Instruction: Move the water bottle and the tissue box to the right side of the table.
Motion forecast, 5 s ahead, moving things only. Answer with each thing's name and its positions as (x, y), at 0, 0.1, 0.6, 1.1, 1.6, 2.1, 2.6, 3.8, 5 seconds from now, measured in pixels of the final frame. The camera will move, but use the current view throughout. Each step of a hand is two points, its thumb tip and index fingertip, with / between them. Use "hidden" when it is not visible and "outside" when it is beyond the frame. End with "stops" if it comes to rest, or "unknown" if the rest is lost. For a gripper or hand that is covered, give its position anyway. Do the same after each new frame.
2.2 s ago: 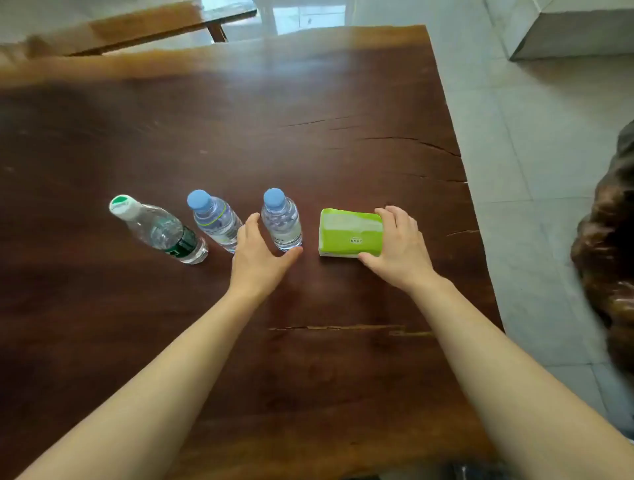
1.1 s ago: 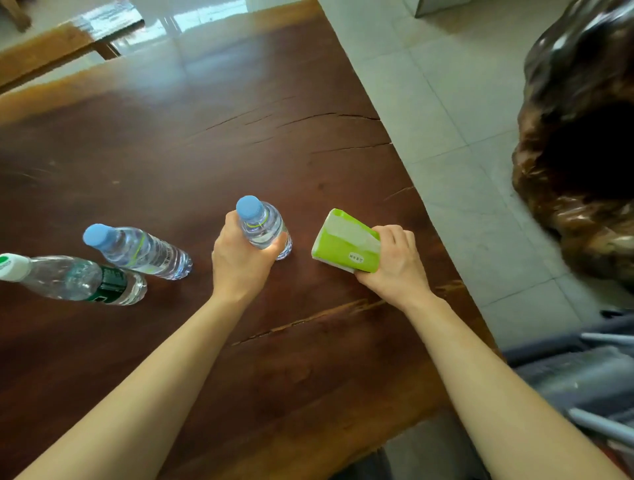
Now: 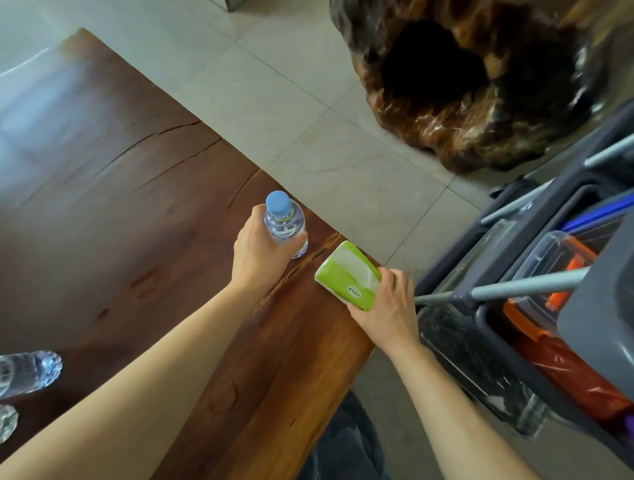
blue-capped water bottle: (26, 373) (26, 373) (26, 373) (26, 373) (26, 373) (16, 358) (128, 274) (243, 179) (237, 188)
green-label water bottle: (7, 423) (7, 423) (7, 423) (7, 423) (7, 423) outside (18, 306) (198, 151) (194, 157)
left hand: (304, 232)/(280, 218) (307, 233)/(282, 214) (226, 277)/(209, 262) outside/(2, 460) outside outside outside (204, 164)/(182, 144) outside
right hand: (345, 303)/(379, 273) (344, 304)/(379, 272) (324, 293)/(347, 254) (116, 370)/(112, 367) outside outside (71, 310)/(90, 263) (210, 183)/(245, 165) (147, 373)/(156, 341)

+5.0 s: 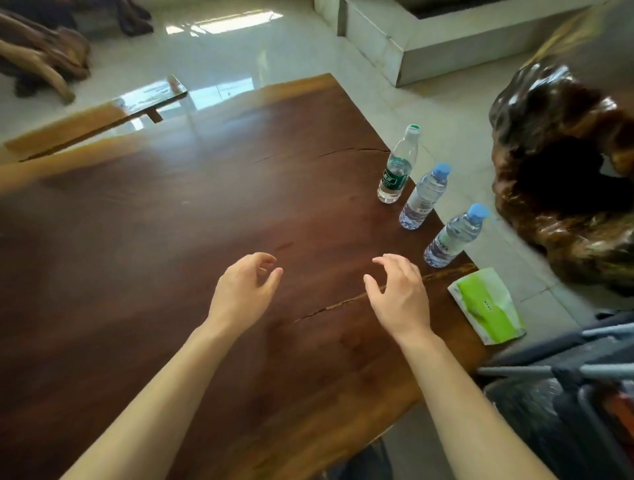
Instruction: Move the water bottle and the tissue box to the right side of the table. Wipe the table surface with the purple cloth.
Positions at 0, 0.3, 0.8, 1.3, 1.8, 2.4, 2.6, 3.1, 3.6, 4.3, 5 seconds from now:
purple cloth: hidden outside outside outside outside (459, 421) (410, 431) (389, 368) (388, 350) (308, 389) (383, 312)
left hand: (278, 270)/(276, 263) (376, 311)/(376, 309) outside outside outside (453, 419)/(441, 410) (375, 440)/(371, 423) (353, 363)/(345, 350) (263, 419)/(243, 405) (254, 439)/(230, 423) (255, 440)/(230, 422)
right hand: (367, 277)/(374, 262) (500, 338)/(495, 338) outside outside outside (532, 380)/(517, 386) (441, 384)/(434, 389) (395, 323)/(398, 323) (360, 353)/(366, 321) (280, 408)/(274, 376) (361, 311)/(368, 291)

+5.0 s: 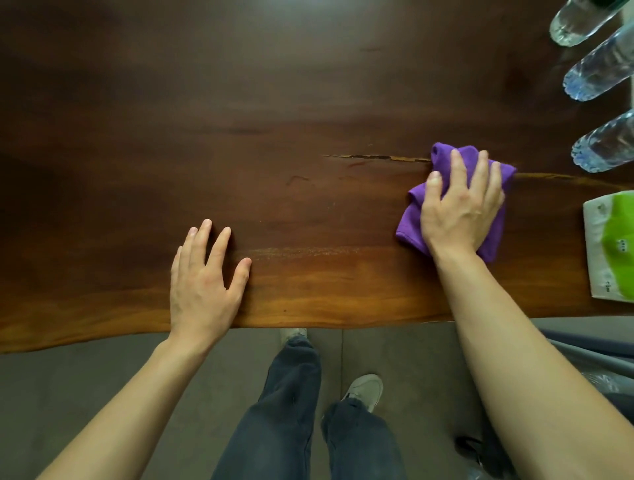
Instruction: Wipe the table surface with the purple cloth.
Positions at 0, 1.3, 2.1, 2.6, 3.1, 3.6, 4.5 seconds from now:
purple cloth: (456, 203) (493, 212) (273, 283) (313, 173) (445, 173) (457, 140) (283, 91)
left hand: (244, 260)/(222, 230) (244, 261)/(222, 230) (223, 271)/(212, 235) (225, 265)/(209, 235) (226, 270)/(211, 239) (241, 171)/(234, 148) (259, 155)/(240, 116)
right hand: (439, 174)/(462, 154) (479, 190)/(499, 168) (243, 274)/(239, 244) (292, 159)/(293, 131) (431, 154)/(444, 132) (454, 116)/(459, 94) (252, 84)/(256, 63)

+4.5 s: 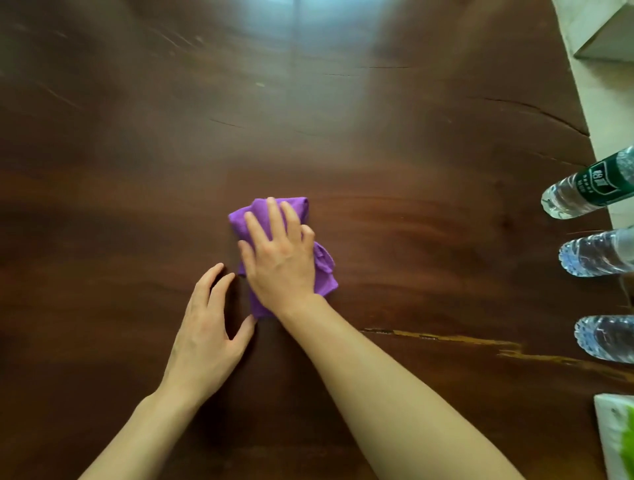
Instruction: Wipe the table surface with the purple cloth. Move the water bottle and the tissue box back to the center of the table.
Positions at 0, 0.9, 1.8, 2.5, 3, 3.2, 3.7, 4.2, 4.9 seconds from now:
green tissue pack: (617, 435) (617, 435) (617, 435) (617, 435) (617, 435) (617, 435) (617, 435) (617, 435) (627, 426)
blue-capped water bottle: (607, 337) (607, 337) (607, 337) (607, 337) (607, 337) (607, 337) (607, 337) (607, 337) outside
purple cloth: (281, 253) (456, 253) (298, 246) (450, 255) (374, 386) (350, 426) (328, 430) stops
left hand: (251, 321)/(233, 276) (252, 319)/(230, 277) (251, 320)/(231, 276) (252, 319)/(231, 279) (358, 379)/(363, 369) (330, 410)/(333, 413) (364, 415)/(358, 374) (571, 442)/(574, 400) outside
right hand: (248, 242)/(255, 217) (441, 229)/(456, 214) (278, 238)/(280, 215) (446, 237)/(448, 218) (363, 398)/(366, 357) (328, 449)/(342, 402) (425, 467)/(443, 425) outside (625, 470)/outside

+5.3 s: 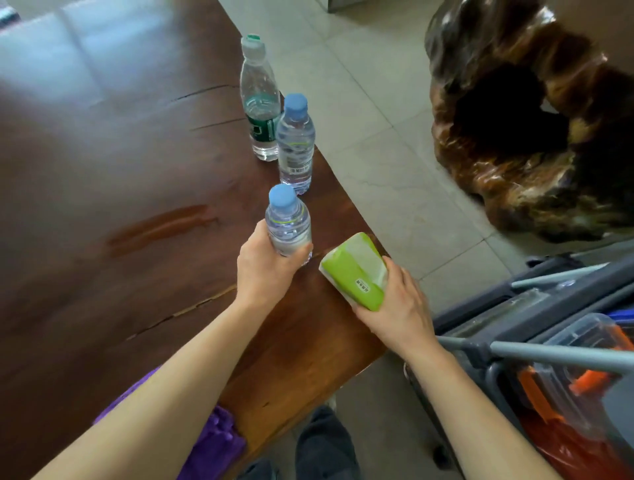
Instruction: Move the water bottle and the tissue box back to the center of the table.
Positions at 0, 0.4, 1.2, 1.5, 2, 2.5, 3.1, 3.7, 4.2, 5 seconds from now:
green tissue pack: (357, 271) (268, 285) (172, 201) stops
blue-capped water bottle: (288, 223) (121, 269) (47, 209) (54, 206) (54, 214) stops
blue-capped water bottle: (295, 145) (295, 145) (295, 145) (295, 145) (295, 145) (295, 145) (296, 147) (300, 176) (216, 276) outside
green-label water bottle: (261, 101) (261, 101) (261, 101) (261, 101) (261, 101) (261, 101) (261, 99) (240, 138) (97, 294) outside
left hand: (309, 245)/(288, 230) (153, 285)/(125, 274) (84, 218)/(57, 216) (92, 219)/(61, 212) (69, 269)/(32, 261) (204, 187)/(189, 169) (276, 107)/(243, 70) (255, 145)/(225, 116) (108, 309)/(61, 274) outside
right hand: (349, 301)/(384, 257) (265, 317)/(289, 257) (191, 218)/(169, 177) (196, 222)/(166, 172) (197, 221)/(199, 184) (299, 186)/(329, 161) (279, 154)/(303, 126) (279, 187)/(305, 159) (185, 310)/(212, 257) outside

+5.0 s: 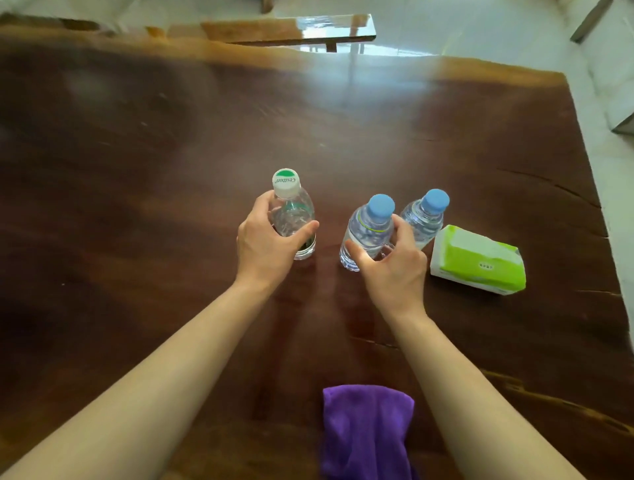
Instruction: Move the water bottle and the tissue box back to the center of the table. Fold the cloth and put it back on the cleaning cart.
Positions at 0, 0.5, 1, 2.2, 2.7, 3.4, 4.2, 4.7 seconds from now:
blue-capped water bottle: (368, 233) (353, 212) (352, 221) (352, 221) (352, 221) (352, 221) hidden hidden
green-label water bottle: (293, 214) (290, 201) (290, 203) (290, 203) (290, 203) hidden hidden hidden
purple cloth: (367, 433) (367, 433) (367, 433) (363, 443) outside outside hidden hidden
left hand: (318, 223)/(284, 196) (312, 207)/(281, 184) (295, 273)/(253, 245) (336, 403)/(330, 411) (358, 464)/(356, 455) outside unknown
right hand: (348, 241)/(381, 217) (336, 221)/(366, 200) (356, 283)/(386, 258) (403, 417)/(402, 420) outside/(456, 465) unknown

